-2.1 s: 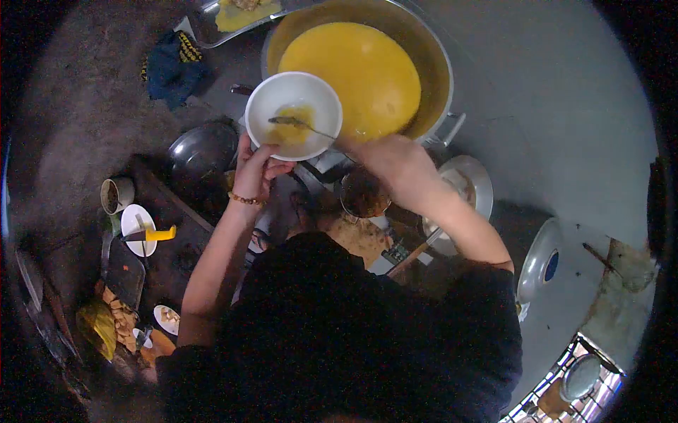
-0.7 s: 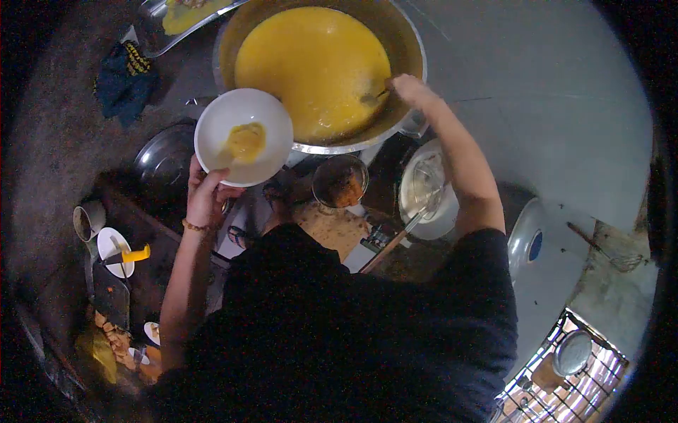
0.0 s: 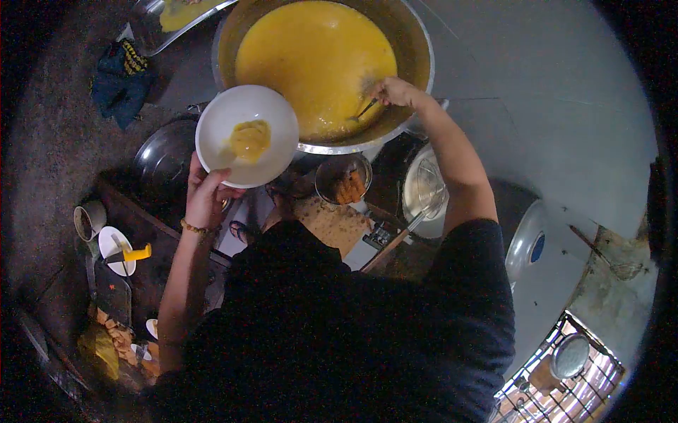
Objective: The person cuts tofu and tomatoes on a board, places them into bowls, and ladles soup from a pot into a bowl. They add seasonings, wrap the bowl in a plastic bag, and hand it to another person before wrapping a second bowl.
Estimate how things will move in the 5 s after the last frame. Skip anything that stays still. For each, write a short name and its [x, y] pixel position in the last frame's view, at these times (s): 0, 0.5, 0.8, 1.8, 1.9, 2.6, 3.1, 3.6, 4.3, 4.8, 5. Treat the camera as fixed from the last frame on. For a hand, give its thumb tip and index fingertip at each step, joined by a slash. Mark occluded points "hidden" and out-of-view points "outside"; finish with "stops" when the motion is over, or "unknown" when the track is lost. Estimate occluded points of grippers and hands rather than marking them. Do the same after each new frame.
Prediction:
white soup bowl: [247, 136] [248, 138] [255, 134] [278, 101] [277, 101] [277, 109] [276, 105] [303, 84] [284, 86] stops
metal serving spoon: [367, 108] [365, 116] [365, 96] [383, 81] [381, 91] [369, 112] [374, 78] [347, 76] [356, 102] [345, 112] [341, 115]
left hand: [224, 166]/[217, 145] [226, 168]/[218, 146] [232, 163]/[222, 140] [255, 134]/[248, 111] [254, 135]/[246, 111] [252, 139]/[244, 113] [253, 133]/[242, 110] [277, 109]/[270, 90] [260, 114]/[252, 95] stops
right hand: [380, 91]/[372, 96] [388, 89]/[382, 92] [399, 76]/[393, 78] [422, 63]/[411, 56] [407, 75]/[398, 68] [389, 86]/[383, 85] [416, 58]/[404, 58] [417, 81]/[400, 59] [374, 91]/[371, 86] [364, 96]/[357, 95] [361, 96]/[357, 95]

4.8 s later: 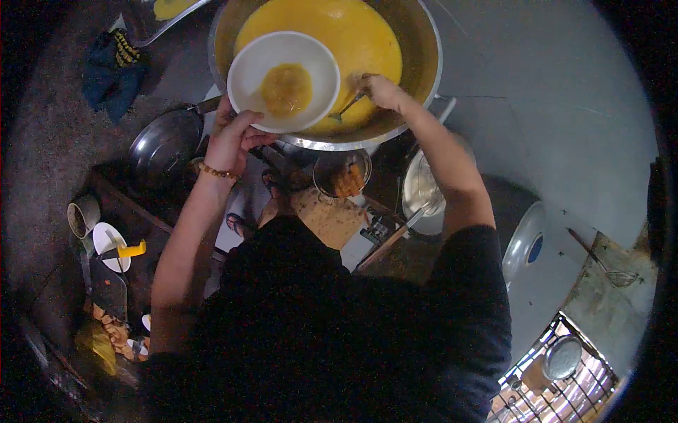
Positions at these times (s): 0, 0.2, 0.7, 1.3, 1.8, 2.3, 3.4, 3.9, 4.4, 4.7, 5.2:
white soup bowl: [284, 82] [283, 84] [281, 87] [295, 99] [206, 203] [148, 314] [155, 269] [148, 240] [144, 200] [133, 187] [132, 141]
metal serving spoon: [347, 106] [343, 110] [342, 107] [388, 50] [170, 262] [100, 258] [115, 255] stops
long metal ladle: [209, 105] [209, 105] [209, 105] [209, 105] [209, 105] [209, 105] [337, 82] [366, 51] [340, 59] [359, 231] [291, 230]
left hand: [256, 110]/[248, 88] [257, 112]/[247, 89] [254, 116]/[244, 92] [265, 125]/[257, 102] [189, 243]/[177, 203] [158, 330]/[148, 319] [155, 299]/[152, 282] [142, 272]/[140, 255] [133, 235]/[129, 214] [123, 222]/[120, 202] [123, 179]/[117, 155]
right hand: [367, 90]/[360, 88] [365, 90]/[360, 88] [372, 89]/[362, 87] [437, 22]/[428, 21] [285, 235]/[235, 227] [101, 244]/[103, 239] [371, 29]/[365, 35] [474, 28]/[462, 29] [419, 2]/[414, 25] [502, 313]/[497, 277] [372, 249]/[383, 240]

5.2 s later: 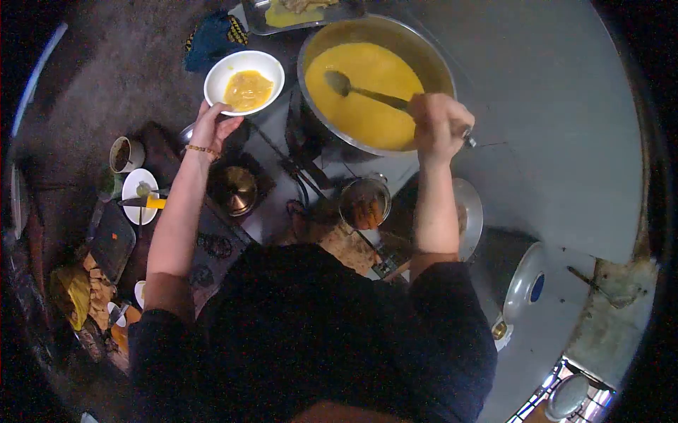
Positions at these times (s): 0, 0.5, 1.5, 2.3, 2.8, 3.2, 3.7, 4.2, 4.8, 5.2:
white soup bowl: [245, 84] [292, 69] [343, 38] [355, 69] [364, 69] [274, 75] [141, 241] [124, 266] [114, 243] [121, 245]
long metal ladle: [392, 102] [478, 128] [458, 120] [518, 131] [519, 143] [435, 116] [271, 87] stops
small seasoning spoon: hidden hidden hidden hidden hidden hidden hidden [123, 165] [99, 184] [107, 177]
left hand: [226, 103]/[221, 91] [278, 80]/[267, 68] [322, 52]/[318, 40] [341, 77]/[330, 64] [348, 78]/[341, 65] [249, 99]/[245, 81] [132, 271]/[124, 256] [118, 294]/[111, 282] [110, 271]/[106, 262] [119, 273]/[115, 266]
right hand: [429, 104]/[431, 118] [583, 196]/[563, 205] [540, 179]/[523, 178] [614, 264]/[594, 269] [602, 266]/[583, 272] [514, 131]/[510, 147] [121, 147]/[136, 136] [124, 163]/[129, 163] [106, 178]/[107, 181] [108, 213]/[100, 215]

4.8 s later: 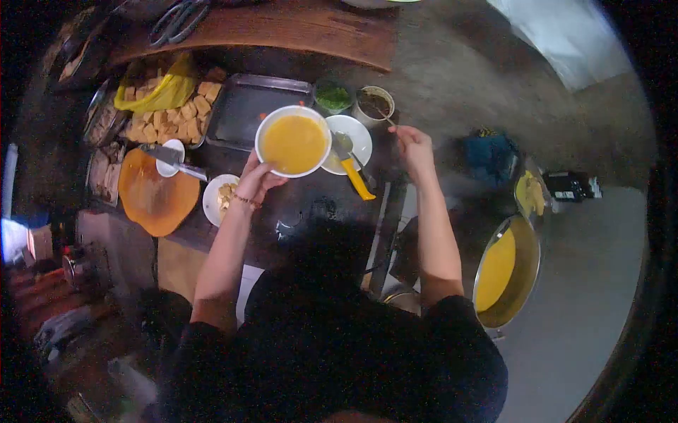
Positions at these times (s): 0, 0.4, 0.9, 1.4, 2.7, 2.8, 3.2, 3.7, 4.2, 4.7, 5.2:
white soup bowl: [293, 141] [293, 150] [218, 242] [100, 289] [48, 304] [45, 303] [35, 264] [35, 264] hidden hidden hidden
small plate of tofu: [222, 200] [222, 200] [222, 200] [222, 203] [55, 231] [50, 234] [48, 228] [53, 226] hidden hidden hidden
left hand: [274, 159]/[270, 141] [277, 173]/[270, 155] [211, 274]/[203, 259] [103, 312]/[100, 305] [47, 315]/[48, 310] [45, 314]/[47, 309] [40, 282]/[48, 271] [90, 255]/[96, 248] [130, 229]/[138, 229] [218, 259]/[222, 261] [247, 253]/[249, 258]
right hand: [399, 128]/[391, 128] [378, 154]/[371, 141] [378, 120]/[385, 120] [237, 205]/[242, 203] [58, 222]/[63, 224] [51, 225]/[56, 227] [49, 219]/[53, 223] [52, 216]/[54, 210] [88, 234]/[90, 230] [368, 368]/[363, 376] [380, 385]/[384, 392]

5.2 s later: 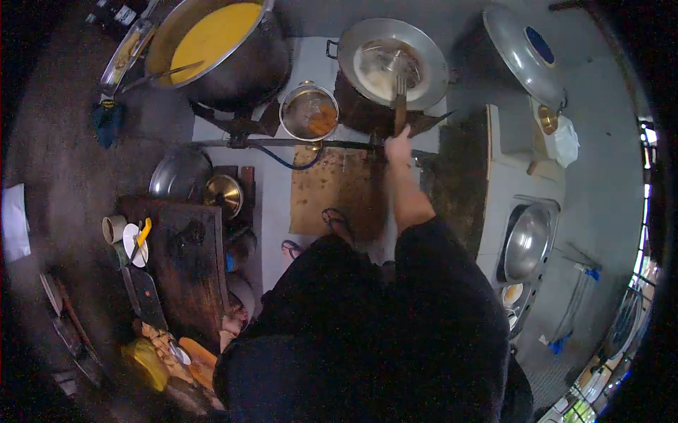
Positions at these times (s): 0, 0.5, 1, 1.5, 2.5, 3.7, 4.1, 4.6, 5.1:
wire skimmer with wooden handle: [402, 90] [403, 99] [389, 92] [390, 92] [395, 81] [144, 315] [135, 340] [135, 321] [398, 70]
orange fried food pieces: hidden hidden [359, 71] [360, 71] [363, 51] [131, 285] [142, 309] [157, 316] [157, 316]
left hand: [230, 303]/[237, 301] [235, 301]/[240, 299] [240, 299]/[244, 296] [243, 296]/[247, 295] [239, 303]/[242, 298] [264, 338]/[265, 336] [286, 369]/[289, 366] [264, 339]/[268, 337] [261, 289]/[263, 286]
right hand: [391, 137]/[408, 128] [402, 122]/[403, 132] [386, 134]/[389, 130] [383, 138]/[387, 135] [400, 107]/[395, 106] [189, 316]/[197, 319] [167, 334]/[161, 324] [203, 303]/[179, 290] [394, 142]/[410, 130]

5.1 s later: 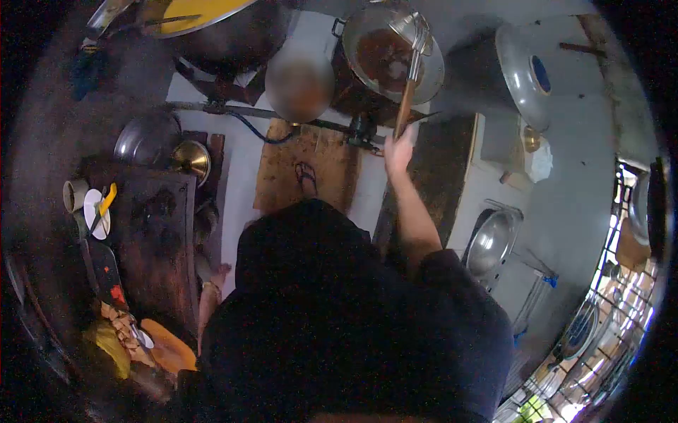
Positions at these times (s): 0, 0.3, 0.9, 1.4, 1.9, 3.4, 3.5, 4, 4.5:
wire skimmer with wooden handle: [414, 66] [401, 67] [379, 66] [379, 66] [379, 66] hidden hidden hidden hidden
clear plastic bag: hidden hidden hidden hidden hidden hidden hidden [59, 276] [84, 301]
left hand: [227, 267]/[229, 264] [209, 243]/[212, 238] [214, 240]/[215, 236] [146, 150]/[149, 131] unknown
right hand: [389, 132]/[406, 124] [384, 119]/[397, 117] [346, 143]/[353, 143] [306, 130]/[306, 125] [189, 155]/[197, 147] [32, 249]/[32, 246] [43, 270]/[38, 264] [46, 277]/[47, 276] [85, 314]/[79, 310]

